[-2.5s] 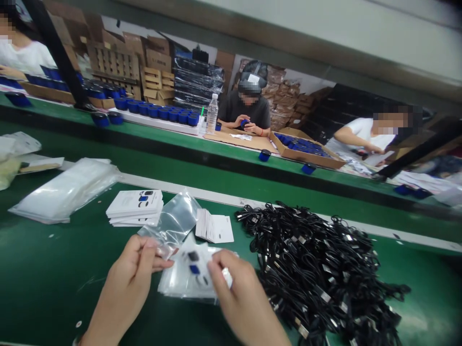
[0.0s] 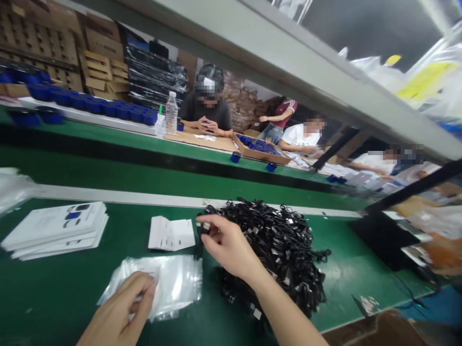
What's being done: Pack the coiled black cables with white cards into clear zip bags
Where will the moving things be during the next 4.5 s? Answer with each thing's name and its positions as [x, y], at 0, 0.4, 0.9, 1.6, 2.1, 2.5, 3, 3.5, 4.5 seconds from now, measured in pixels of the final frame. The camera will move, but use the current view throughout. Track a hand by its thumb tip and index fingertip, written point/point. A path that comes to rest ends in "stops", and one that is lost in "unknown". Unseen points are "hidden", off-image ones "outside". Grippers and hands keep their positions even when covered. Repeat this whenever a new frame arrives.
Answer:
clear zip bag: hidden [128, 282] [136, 271] [142, 269] [148, 267] [148, 271] [145, 291] [142, 335] [163, 329]
white printed card: hidden [130, 277] [137, 269] [143, 266] [149, 263] [148, 266] [143, 289] [140, 341] [162, 336]
coiled black USB cable: [201, 236] [177, 289] [155, 302] [156, 298] [174, 293] [156, 300] [146, 293] [148, 336] [163, 333]
right hand: [203, 237]/[193, 225] [186, 291]/[195, 294] [170, 317]/[157, 307] [170, 340]/[159, 339] [184, 305]/[187, 297] [168, 318]/[155, 309] [169, 301]/[159, 299] [176, 315]/[175, 291] [175, 307]/[173, 312]

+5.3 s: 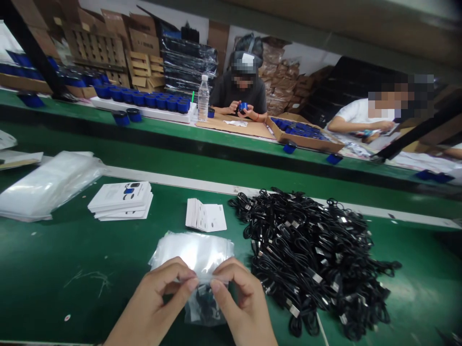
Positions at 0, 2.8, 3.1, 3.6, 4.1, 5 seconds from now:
clear zip bag: hidden [200, 273] [193, 275] [169, 255] [157, 249] [151, 218]
white printed card: hidden hidden hidden hidden [208, 216] [170, 280]
left hand: [199, 276]/[196, 293] [187, 289]/[192, 287] [189, 290]/[191, 301] [164, 275]/[160, 294] [146, 260]/[140, 281] [145, 234]/[145, 244]
right hand: [216, 280]/[215, 294] [197, 292]/[188, 304] [202, 291]/[193, 285] [200, 250]/[195, 269] [197, 214]/[208, 203] [167, 286]/[183, 261]

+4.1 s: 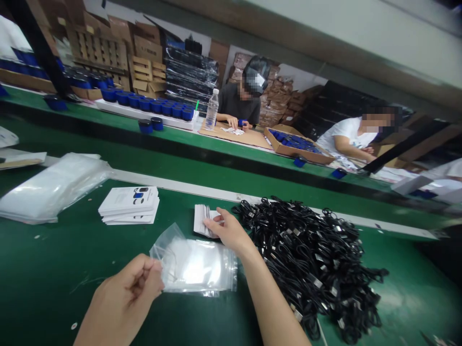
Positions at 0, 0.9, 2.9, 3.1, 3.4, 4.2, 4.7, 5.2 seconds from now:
clear zip bag: [170, 254] [167, 223] hidden hidden [191, 259] [196, 254] stops
white printed card: [214, 222] [186, 284] hidden hidden [194, 257] [196, 252] [195, 252] [198, 249]
coiled black USB cable: hidden hidden [308, 269] [312, 259] [285, 259] [226, 281] [215, 274] [214, 278]
left hand: [161, 264]/[154, 286] [163, 238]/[161, 248] unknown
right hand: [205, 220]/[214, 209] [184, 289]/[195, 265] [303, 257]/[300, 260] [311, 252]/[310, 253] [283, 256]/[276, 251] [226, 290]/[216, 270] [228, 278]/[216, 277] [225, 298]/[215, 300]

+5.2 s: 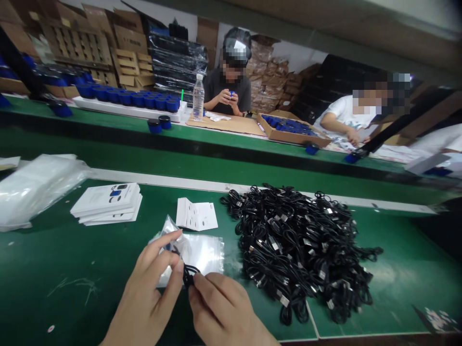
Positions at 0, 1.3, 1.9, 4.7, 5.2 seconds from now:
clear zip bag: [173, 247] [177, 293] [187, 310] hidden hidden
white printed card: [173, 244] [174, 292] [189, 314] hidden hidden
coiled black USB cable: [188, 273] [174, 283] [185, 303] hidden hidden
clear zip bag: hidden hidden hidden [169, 303] [177, 282]
left hand: [181, 262]/[180, 272] [190, 281]/[183, 270] [186, 275]/[186, 281] [149, 288]/[153, 304] unknown
right hand: [197, 292]/[188, 295] [201, 294]/[205, 280] [208, 278]/[211, 293] [203, 285]/[193, 260] [186, 289]/[191, 303]

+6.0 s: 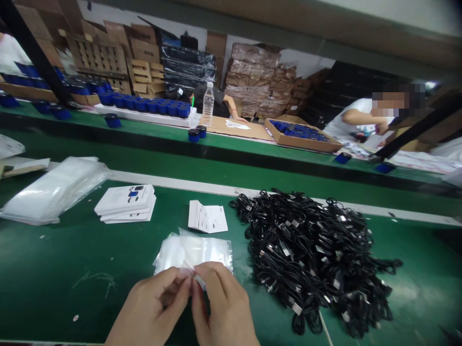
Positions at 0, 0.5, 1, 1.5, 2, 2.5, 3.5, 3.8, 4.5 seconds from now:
clear zip bag: [184, 261] [172, 249] [162, 252] [167, 249] [157, 229] [154, 220] [188, 243] [190, 252] [171, 249]
white printed card: hidden hidden [205, 218] [207, 219] [181, 260] [180, 290] [189, 246] [190, 255] [172, 245]
translucent plastic bag: hidden hidden hidden hidden hidden hidden [197, 323] [197, 323] [171, 344]
left hand: [192, 279]/[189, 293] [174, 269]/[169, 286] [158, 262]/[157, 277] [163, 263]/[163, 275] [155, 237]/[163, 249] [157, 236]/[157, 254] [191, 271]/[193, 283] [192, 285]/[188, 306] [161, 260]/[154, 277]
right hand: [202, 280]/[190, 273] [196, 256]/[188, 266] [197, 214]/[210, 204] [197, 221]/[201, 215] [197, 265]/[194, 276] [172, 287]/[181, 290] [201, 274]/[203, 265] [186, 282]/[200, 298] [198, 339]/[198, 330]

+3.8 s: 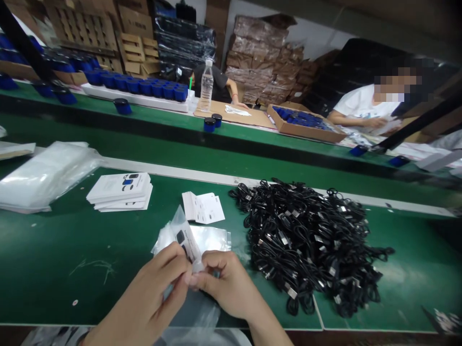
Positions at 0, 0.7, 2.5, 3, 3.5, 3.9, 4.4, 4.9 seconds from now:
clear zip bag: [187, 242] [168, 239] [167, 232] [158, 227] [172, 225] [187, 226] [194, 232] [198, 251]
white printed card: [188, 245] [169, 235] [167, 231] [158, 229] [173, 227] [187, 225] [193, 230] [197, 250]
coiled black USB cable: hidden hidden [226, 247] [174, 274] [200, 259] [193, 254] [201, 252] [197, 254]
translucent plastic bag: [195, 318] [170, 326] hidden hidden hidden hidden hidden hidden
left hand: [190, 274]/[186, 294] [157, 251]/[151, 267] [177, 239]/[174, 255] [169, 237]/[166, 255] [176, 244]/[179, 248] [185, 247]/[187, 258] [192, 256]/[196, 265] [202, 274]/[208, 283]
right hand: [183, 272]/[198, 286] [196, 320]/[196, 313] [230, 240]/[231, 244] [175, 296]/[171, 274] [203, 262]/[191, 270] [203, 263]/[195, 251] [207, 259]/[195, 251] [217, 258]/[214, 249]

